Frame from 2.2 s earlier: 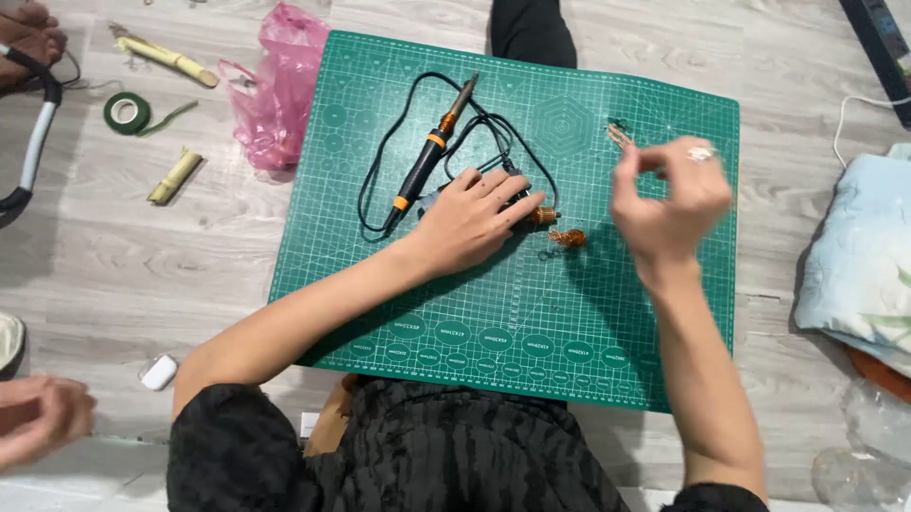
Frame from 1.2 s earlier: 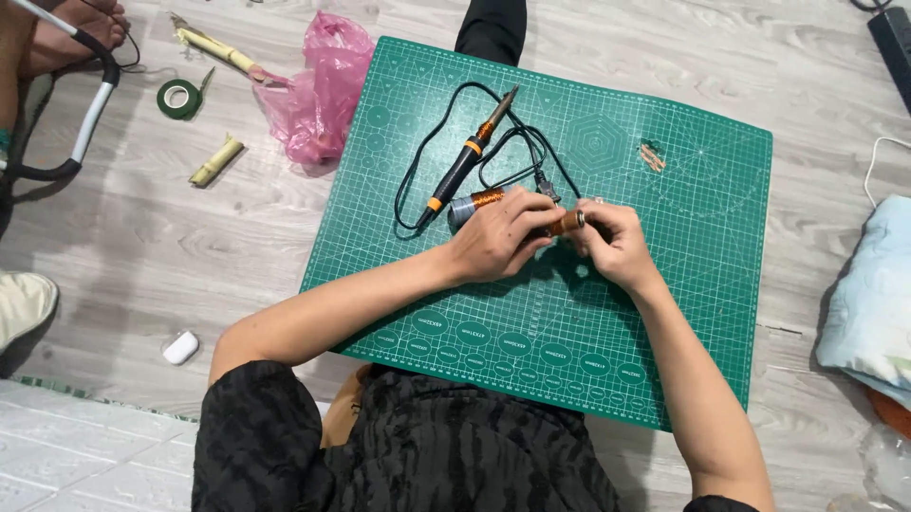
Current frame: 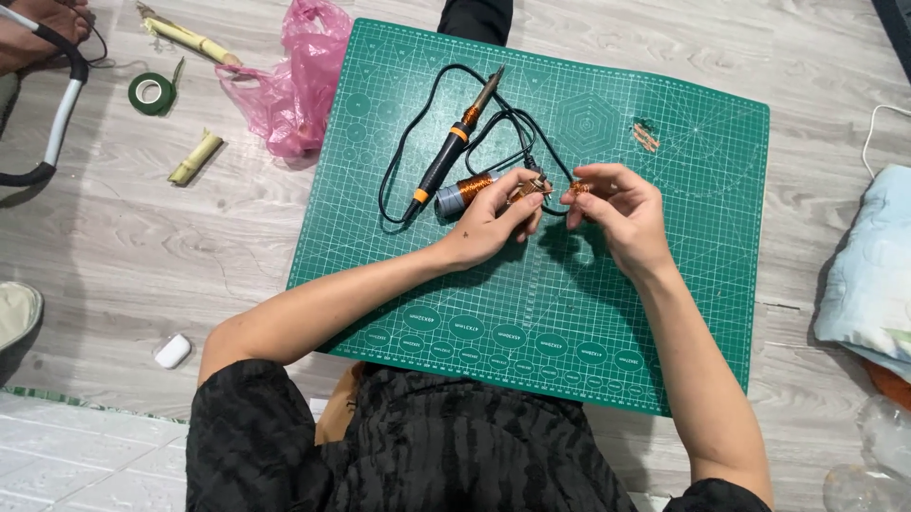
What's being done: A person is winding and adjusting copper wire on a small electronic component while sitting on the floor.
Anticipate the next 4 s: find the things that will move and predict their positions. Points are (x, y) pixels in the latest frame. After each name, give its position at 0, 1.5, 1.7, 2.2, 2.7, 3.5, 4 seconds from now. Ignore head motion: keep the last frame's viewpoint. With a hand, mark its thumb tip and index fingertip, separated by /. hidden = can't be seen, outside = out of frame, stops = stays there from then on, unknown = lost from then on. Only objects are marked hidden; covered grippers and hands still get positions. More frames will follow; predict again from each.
small bundle of copper wire: (581, 189) (563, 210) (565, 208) (564, 215) (578, 213) (587, 206) (590, 201)
left hand: (535, 195)/(553, 187) (525, 203)/(526, 176) (528, 203)/(523, 176) (530, 199)/(522, 177) (550, 212)/(529, 177) (538, 201)/(527, 177) (533, 193)/(526, 178)
right hand: (579, 195)/(577, 171) (569, 213)/(561, 195) (571, 207)/(563, 188) (570, 213)/(557, 204) (559, 225)/(555, 209) (569, 203)/(565, 196) (569, 201)/(566, 191)

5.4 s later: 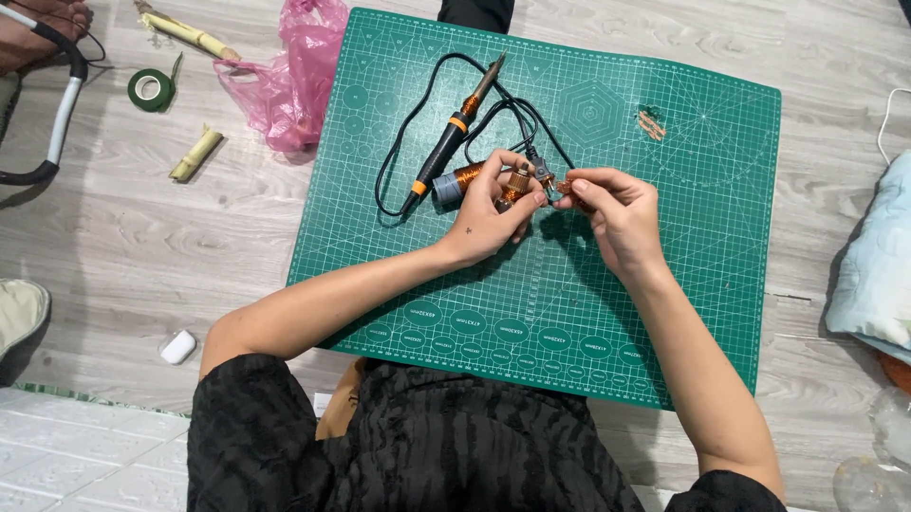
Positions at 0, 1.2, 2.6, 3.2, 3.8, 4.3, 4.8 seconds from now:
right hand: (575, 183)/(573, 171) (565, 186)/(583, 190) (565, 196)/(579, 190) (557, 222)/(577, 200) (555, 216)/(574, 198) (567, 210)/(579, 193) (564, 216)/(568, 193)

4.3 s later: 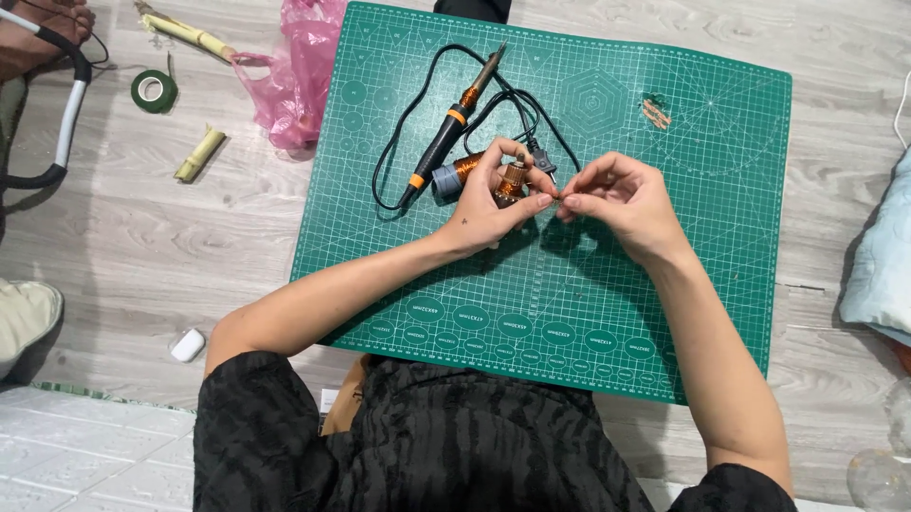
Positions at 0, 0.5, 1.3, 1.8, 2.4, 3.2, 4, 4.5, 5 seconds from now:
left hand: (550, 196)/(530, 160) (544, 194)/(527, 161) (549, 189)/(527, 158) (547, 187)/(525, 157) (558, 197)/(518, 154) (546, 187)/(512, 149) (539, 182)/(522, 154) stops
right hand: (567, 204)/(580, 186) (565, 210)/(569, 186) (557, 204)/(581, 190) (556, 199)/(577, 195) (556, 188)/(581, 203) (561, 183)/(590, 190) (569, 179)/(594, 190) (566, 185)/(590, 187) (554, 206)/(570, 187)

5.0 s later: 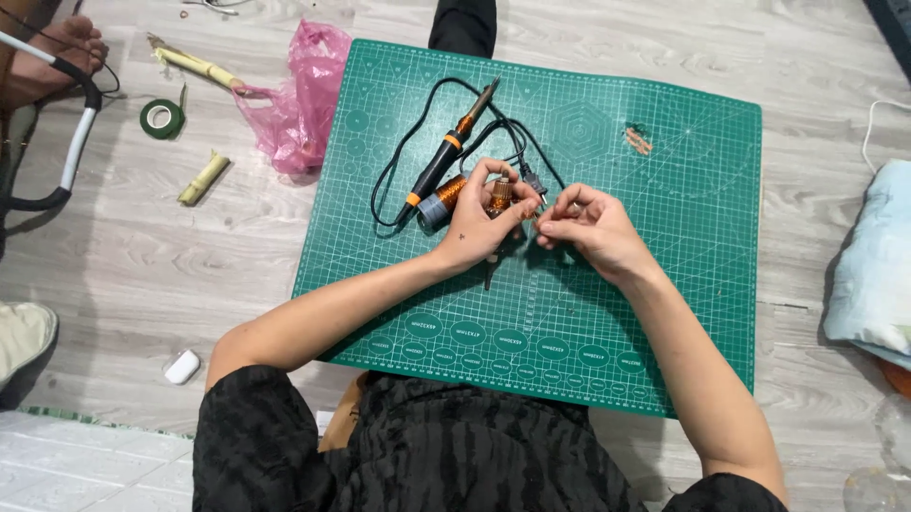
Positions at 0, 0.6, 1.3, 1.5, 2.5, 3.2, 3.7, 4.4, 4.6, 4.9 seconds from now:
small bundle of copper wire: (562, 220) (589, 215) (550, 253) (586, 219) (596, 207) (573, 229) (574, 229) (581, 228) (558, 245) (552, 254)
left hand: (532, 199)/(515, 176) (540, 210)/(520, 178) (537, 209)/(516, 178) (536, 208)/(517, 178) (531, 209)/(554, 202) (545, 220)/(550, 195) (548, 233)/(551, 191) (545, 226)/(544, 179) stops
right hand: (545, 226)/(559, 209) (567, 209)/(577, 201) (554, 263)/(549, 242) (572, 228)/(564, 211) (599, 187)/(608, 143) (550, 240)/(553, 211) (544, 248)/(551, 211) (550, 247)/(550, 229) (549, 256)/(545, 243) (547, 256)/(536, 251)

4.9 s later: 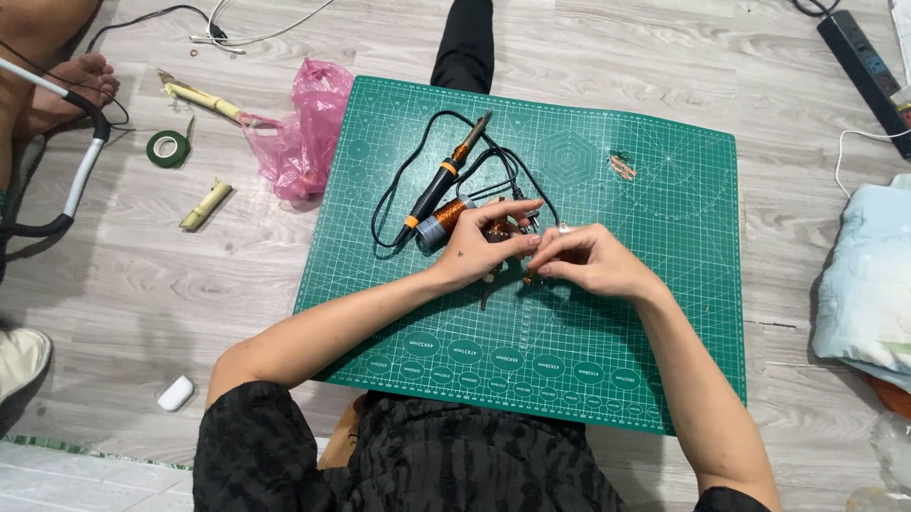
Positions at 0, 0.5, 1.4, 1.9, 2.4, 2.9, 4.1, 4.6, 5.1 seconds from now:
small bundle of copper wire: (544, 272) (562, 257) (560, 261) (554, 254) stops
left hand: (536, 239)/(535, 200) (536, 242)/(534, 192) (535, 242)/(534, 193) (537, 255)/(529, 181) (531, 250)/(529, 180) (531, 252)/(529, 181) (534, 253)/(531, 180) (536, 253)/(538, 179) (535, 248)/(530, 177)
right hand: (540, 273)/(529, 269) (532, 276)/(530, 268) (533, 274)/(528, 271) (547, 258)/(547, 246) (766, 460)/(739, 437) (723, 365)/(715, 360) unknown

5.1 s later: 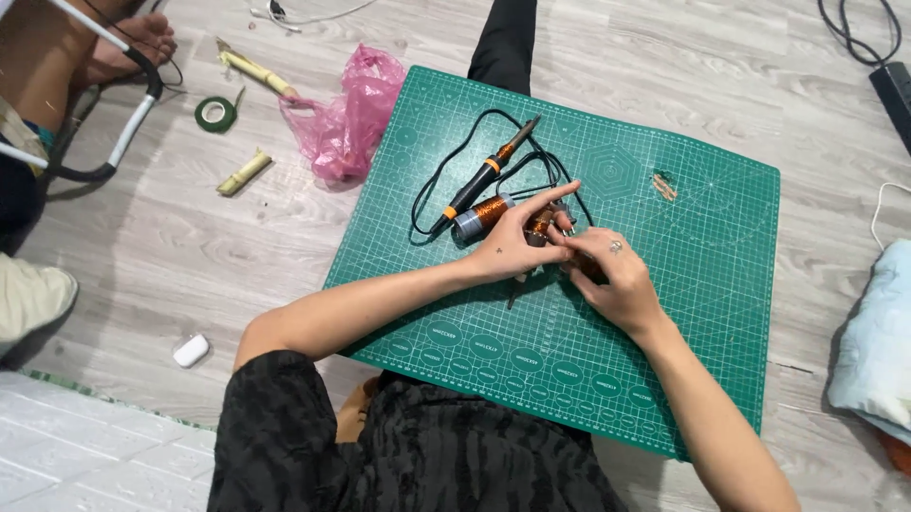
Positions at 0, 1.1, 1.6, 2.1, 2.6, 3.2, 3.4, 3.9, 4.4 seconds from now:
small bundle of copper wire: (588, 265) hidden (602, 272) (611, 258) (641, 280) (660, 282) (666, 283) (691, 258) (715, 234)
right hand: (570, 257)/(565, 233) (569, 263)/(569, 264) (577, 260)/(577, 264) (605, 236)/(602, 236) (606, 291)/(607, 295) (655, 231)/(652, 249) (644, 305)/(644, 304) (656, 258)/(667, 252) (687, 221)/(691, 218)

